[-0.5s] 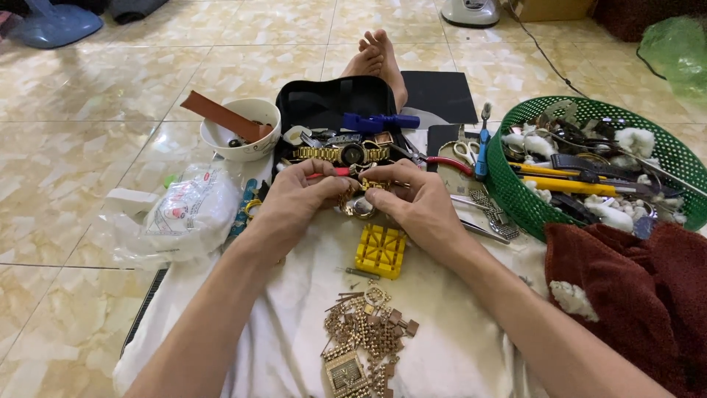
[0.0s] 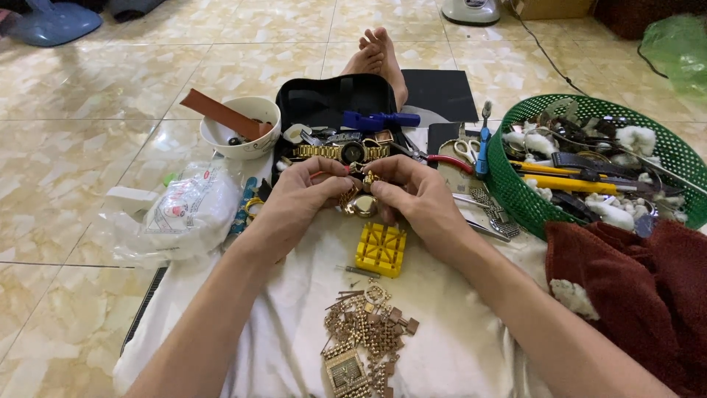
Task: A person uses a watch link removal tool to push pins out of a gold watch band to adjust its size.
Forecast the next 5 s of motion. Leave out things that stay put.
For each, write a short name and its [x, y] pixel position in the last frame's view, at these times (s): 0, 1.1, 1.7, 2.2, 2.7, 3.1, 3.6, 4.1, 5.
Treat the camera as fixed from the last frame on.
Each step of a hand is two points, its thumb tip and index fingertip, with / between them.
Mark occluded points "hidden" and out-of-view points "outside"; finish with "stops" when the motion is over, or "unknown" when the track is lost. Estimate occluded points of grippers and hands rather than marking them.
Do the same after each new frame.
left hand: [354, 183]/[349, 172] [357, 195]/[353, 174] [358, 197]/[352, 178] [358, 197]/[356, 181] [360, 192]/[356, 181] [363, 193]/[357, 182] [363, 194]/[363, 187] [367, 190]/[364, 179] [367, 201]/[371, 204]
right hand: [375, 188]/[368, 169] [377, 184]/[368, 173] [375, 189]/[367, 178] [374, 196]/[369, 181] [371, 195]/[369, 182] [378, 199]/[369, 177] [378, 198]/[374, 176] [377, 197]/[379, 174] [382, 183]/[390, 166]

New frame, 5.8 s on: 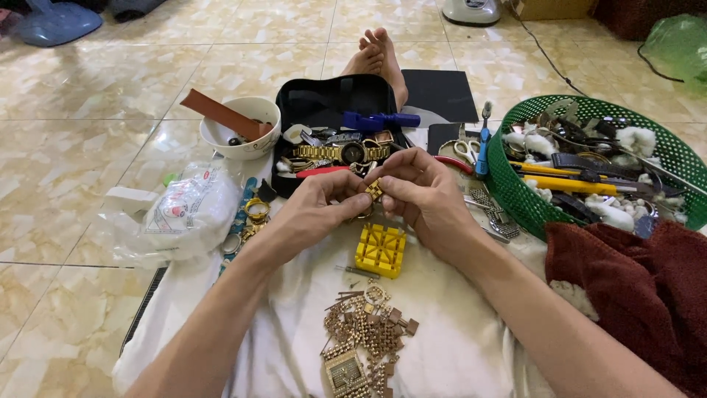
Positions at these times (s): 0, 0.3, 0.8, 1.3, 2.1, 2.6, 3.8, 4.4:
left hand: [371, 201]/[373, 201] [370, 198]/[373, 198] [371, 199]/[372, 197] [372, 198]/[376, 186] [372, 199]/[379, 179] [368, 200]/[378, 182] [359, 205]/[358, 189] [366, 199]/[365, 183]

